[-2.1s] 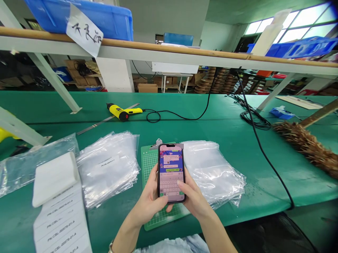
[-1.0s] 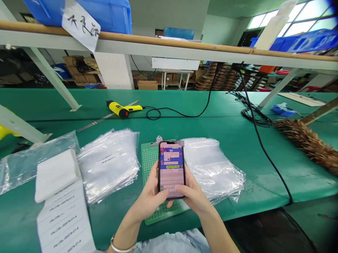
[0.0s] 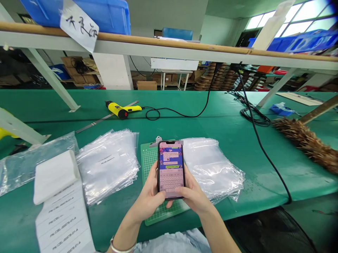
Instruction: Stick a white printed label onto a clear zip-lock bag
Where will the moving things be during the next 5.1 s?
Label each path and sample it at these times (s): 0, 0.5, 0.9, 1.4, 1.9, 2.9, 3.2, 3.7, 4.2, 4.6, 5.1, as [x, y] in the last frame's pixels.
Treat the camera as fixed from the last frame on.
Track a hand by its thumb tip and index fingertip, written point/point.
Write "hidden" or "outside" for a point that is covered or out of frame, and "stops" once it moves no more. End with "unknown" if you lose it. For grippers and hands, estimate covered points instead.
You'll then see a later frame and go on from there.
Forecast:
left hand: [172, 187]/[164, 155] [173, 183]/[163, 157] [172, 182]/[160, 157] [170, 180]/[162, 158] [169, 185]/[161, 156] [167, 181]/[160, 156] [168, 184]/[163, 158] [159, 172]/[160, 158] [170, 189]/[162, 157] [170, 184]/[160, 157] [163, 192]/[160, 158]
right hand: [173, 190]/[171, 159] [173, 190]/[170, 160] [171, 178]/[169, 162] [172, 178]/[168, 161] [168, 184]/[169, 163] [170, 188]/[168, 162] [175, 191]/[169, 160] [172, 193]/[168, 162] [172, 177]/[168, 161] [167, 186]/[169, 161] [174, 184]/[168, 162]

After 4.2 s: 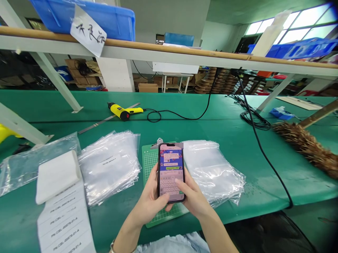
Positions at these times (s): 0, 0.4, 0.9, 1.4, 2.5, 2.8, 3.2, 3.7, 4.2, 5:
left hand: [172, 190]/[164, 159] [172, 184]/[162, 159] [166, 192]/[162, 160] [161, 175]/[159, 159] [169, 189]/[163, 159] [167, 183]/[161, 159] [169, 190]/[163, 158] [167, 175]/[163, 162] [167, 173]/[161, 163] [167, 178]/[160, 163]
right hand: [174, 179]/[170, 163] [170, 187]/[170, 162] [176, 184]/[170, 163] [174, 192]/[170, 162] [175, 193]/[171, 161] [173, 195]/[170, 161] stops

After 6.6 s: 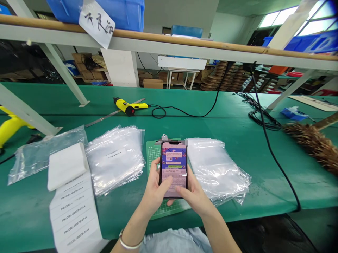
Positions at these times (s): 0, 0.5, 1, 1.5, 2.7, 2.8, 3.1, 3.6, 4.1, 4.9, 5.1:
left hand: [173, 174]/[166, 159] [173, 184]/[166, 156] [174, 181]/[167, 156] [174, 185]/[169, 155] [177, 188]/[166, 154] [176, 190]/[166, 156] [174, 195]/[168, 157] [171, 179]/[168, 154] [172, 172]/[169, 157] stops
right hand: [174, 185]/[173, 159] [183, 191]/[174, 162] [177, 182]/[175, 160] [179, 179]/[175, 161] [178, 185]/[175, 160] [178, 186]/[175, 159] [178, 186]/[175, 159] [178, 185]/[175, 160] [176, 187]/[173, 161] [177, 195]/[172, 160] [177, 195]/[172, 160]

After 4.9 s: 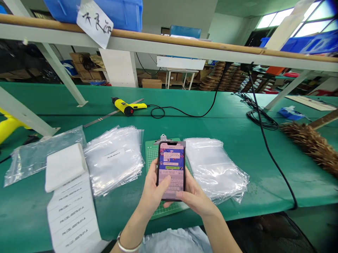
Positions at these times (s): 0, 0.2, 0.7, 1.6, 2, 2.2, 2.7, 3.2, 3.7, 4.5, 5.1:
left hand: [171, 172]/[166, 158] [171, 173]/[166, 158] [171, 172]/[166, 159] [170, 194]/[167, 154] [173, 194]/[168, 154] [173, 196]/[168, 154] [173, 195]/[169, 154] [175, 195]/[168, 154] [174, 194]/[167, 154] [170, 185]/[169, 156] [167, 178]/[168, 156]
right hand: [176, 194]/[171, 160] [176, 194]/[171, 160] [175, 195]/[171, 161] [181, 193]/[173, 160] [177, 189]/[173, 158] [175, 183]/[173, 159] [181, 193]/[174, 160] [175, 180]/[172, 161] [174, 185]/[174, 160] [176, 187]/[173, 160] [175, 191]/[173, 162]

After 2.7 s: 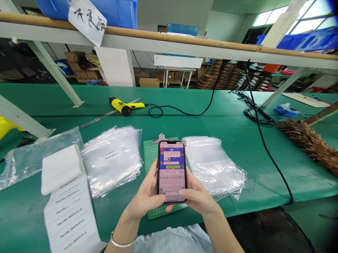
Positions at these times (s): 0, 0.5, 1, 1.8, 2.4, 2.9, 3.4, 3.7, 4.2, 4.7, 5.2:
left hand: [171, 194]/[167, 154] [174, 194]/[165, 153] [172, 193]/[165, 153] [168, 184]/[167, 155] [165, 178]/[166, 155] [170, 189]/[166, 158] [165, 168]/[163, 157] [166, 174]/[162, 158] [165, 175]/[162, 157] stops
right hand: [179, 192]/[172, 159] [173, 179]/[170, 160] [172, 185]/[172, 159] [174, 186]/[171, 159] [173, 190]/[171, 161] [173, 173]/[170, 164] [170, 177]/[169, 162] [173, 178]/[170, 161] [179, 190]/[170, 165] stops

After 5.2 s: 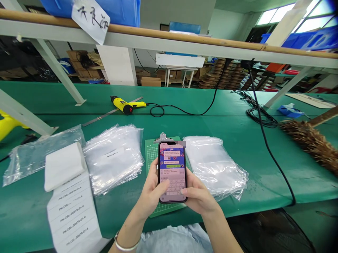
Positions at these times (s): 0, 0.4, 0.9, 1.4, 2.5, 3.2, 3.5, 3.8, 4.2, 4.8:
left hand: [169, 175]/[163, 157] [170, 178]/[164, 157] [170, 176]/[164, 157] [164, 169]/[163, 157] [164, 172]/[163, 157] [169, 188]/[163, 154] [169, 183]/[161, 153] [172, 189]/[163, 153] [168, 186]/[164, 153] [165, 175]/[163, 154]
right hand: [180, 191]/[172, 163] [182, 192]/[173, 164] [182, 192]/[172, 163] [178, 189]/[172, 160] [180, 196]/[172, 159] [180, 194]/[172, 159] [175, 191]/[172, 158] [176, 179]/[173, 158] [171, 188]/[171, 160] [176, 191]/[172, 160]

